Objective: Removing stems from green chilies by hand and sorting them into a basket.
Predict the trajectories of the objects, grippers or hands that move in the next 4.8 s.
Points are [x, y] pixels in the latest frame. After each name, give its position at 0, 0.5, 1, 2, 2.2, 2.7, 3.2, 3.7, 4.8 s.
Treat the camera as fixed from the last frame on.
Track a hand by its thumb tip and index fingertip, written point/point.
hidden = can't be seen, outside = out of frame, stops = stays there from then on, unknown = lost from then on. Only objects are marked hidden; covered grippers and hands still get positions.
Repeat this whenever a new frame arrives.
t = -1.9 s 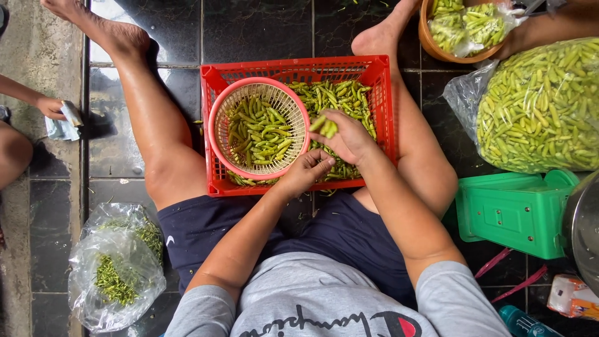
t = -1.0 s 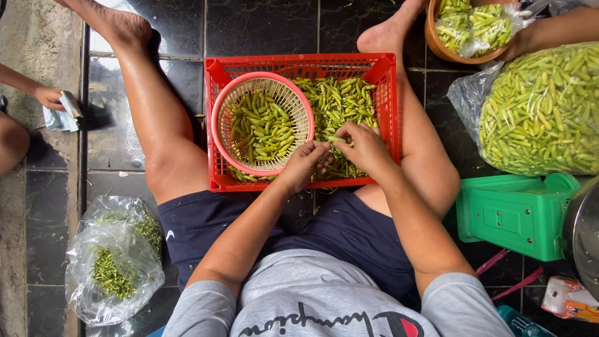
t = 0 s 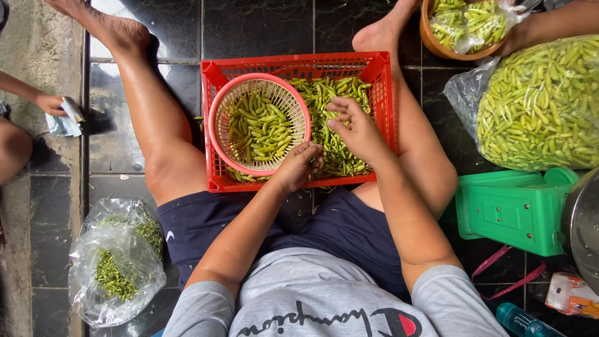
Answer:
right hand: [328, 122]/[332, 98] [330, 138]/[334, 132] [331, 154]/[328, 152] [326, 129]/[324, 94] [345, 130]/[340, 125] [340, 149]/[338, 144] [338, 128]/[339, 105] [347, 145]/[352, 141] [334, 136]/[328, 112]

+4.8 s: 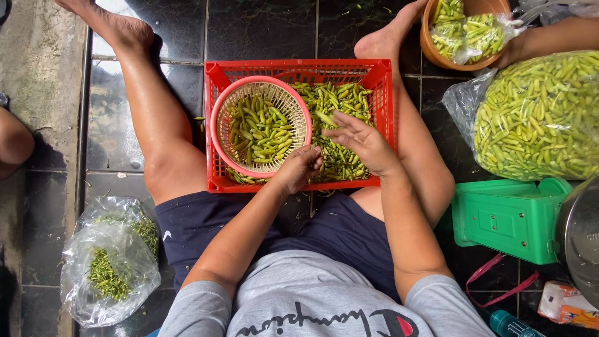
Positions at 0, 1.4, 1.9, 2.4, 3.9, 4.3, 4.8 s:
left hand: [321, 147]/[320, 153] [325, 149]/[324, 153] [318, 145]/[322, 150] [327, 147]/[324, 151] [323, 147]/[319, 148] [321, 148]/[317, 150] [328, 158]/[324, 154]
right hand: [336, 138]/[331, 115] [327, 144]/[327, 139] [336, 135]/[335, 136] [328, 152]/[328, 150] [327, 147]/[328, 144] [334, 140]/[331, 134] [333, 107]/[333, 83]

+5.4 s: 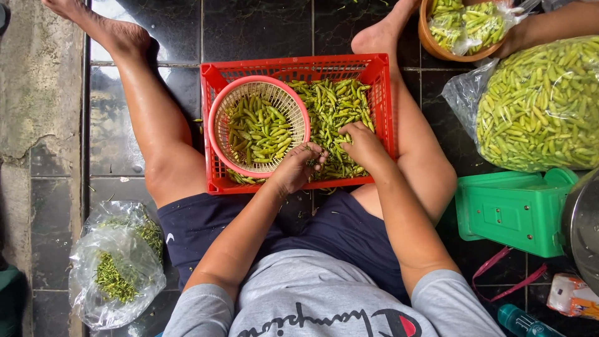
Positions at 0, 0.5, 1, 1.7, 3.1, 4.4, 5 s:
left hand: [319, 154]/[322, 148] [320, 151]/[323, 146] [331, 150]/[329, 150] [338, 146]/[335, 150] [321, 137]/[320, 138] [318, 134]/[315, 147] [331, 144]/[332, 147]
right hand: [343, 147]/[341, 133] [355, 147]/[360, 109] [334, 154]/[341, 145] [335, 147]/[338, 140] [348, 136]/[343, 127] [342, 147]/[344, 144] [353, 139]/[348, 136]

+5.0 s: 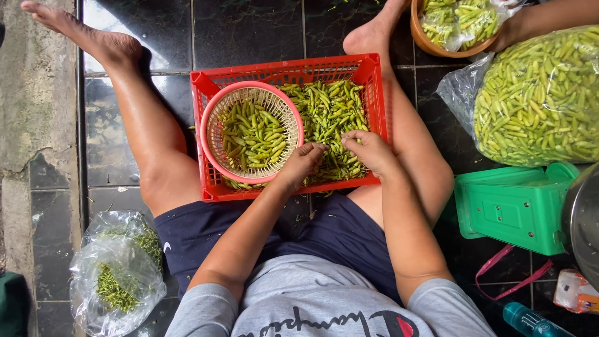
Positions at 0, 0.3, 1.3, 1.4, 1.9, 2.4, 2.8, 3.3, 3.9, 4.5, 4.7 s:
left hand: [323, 147]/[325, 150] [325, 146]/[326, 151] [319, 139]/[319, 151] [325, 145]/[323, 153] [319, 141]/[325, 152] [309, 140]/[314, 143] [319, 141]/[314, 142] [314, 142]/[316, 146] [307, 137]/[310, 142] [317, 139]/[314, 149] [317, 142]/[315, 148]
right hand: [344, 141]/[340, 138] [334, 146]/[329, 145] [327, 146]/[326, 138] [332, 138]/[333, 132] [334, 132]/[335, 131] [332, 133]/[328, 132] [331, 142]/[332, 138] [333, 147]/[330, 148] [325, 141]/[325, 138] [323, 138]/[322, 132] [323, 138]/[328, 133]

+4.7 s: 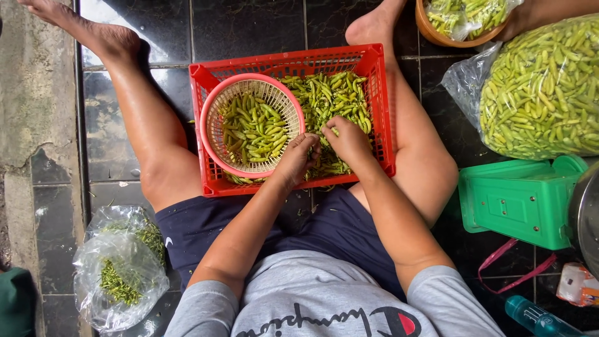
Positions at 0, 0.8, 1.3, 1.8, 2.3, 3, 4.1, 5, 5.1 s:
green chili: [329, 132] [349, 152] hidden hidden hidden hidden hidden hidden hidden
left hand: [318, 136]/[316, 142] [327, 143]/[329, 148] [318, 141]/[321, 143] [318, 139]/[319, 145] [318, 139]/[319, 143] [316, 141]/[320, 144] [312, 138]/[313, 137] [329, 143]/[329, 141] [330, 143]/[331, 141]
right hand: [324, 131]/[329, 127] [330, 129]/[335, 136] [318, 111]/[316, 112] [394, 103]/[398, 69] [404, 166]/[409, 168] [331, 121]/[345, 105] [324, 146]/[331, 138] [335, 134]/[335, 131] [334, 134]/[334, 133]

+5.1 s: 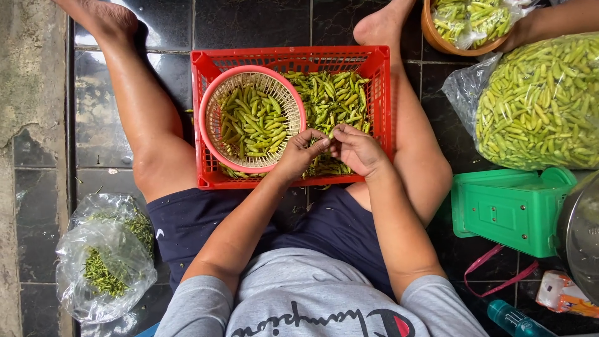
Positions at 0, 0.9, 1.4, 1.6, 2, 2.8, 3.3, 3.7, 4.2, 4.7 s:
bunch of chili stems: hidden hidden hidden [300, 152] [314, 154] hidden hidden hidden hidden hidden
left hand: [331, 140]/[331, 138] [314, 128]/[317, 135] [319, 134]/[318, 137] [308, 128]/[308, 134] [320, 145]/[324, 143] [320, 139]/[323, 139] [320, 140]/[324, 141] stops
right hand: [334, 131]/[334, 130] [332, 143]/[332, 140] [327, 140]/[325, 136] [340, 127]/[339, 121] [345, 129]/[341, 123] [332, 136]/[337, 132] [348, 131]/[351, 127] [353, 116]/[353, 112] [333, 120]/[333, 115] [326, 106]/[333, 105]

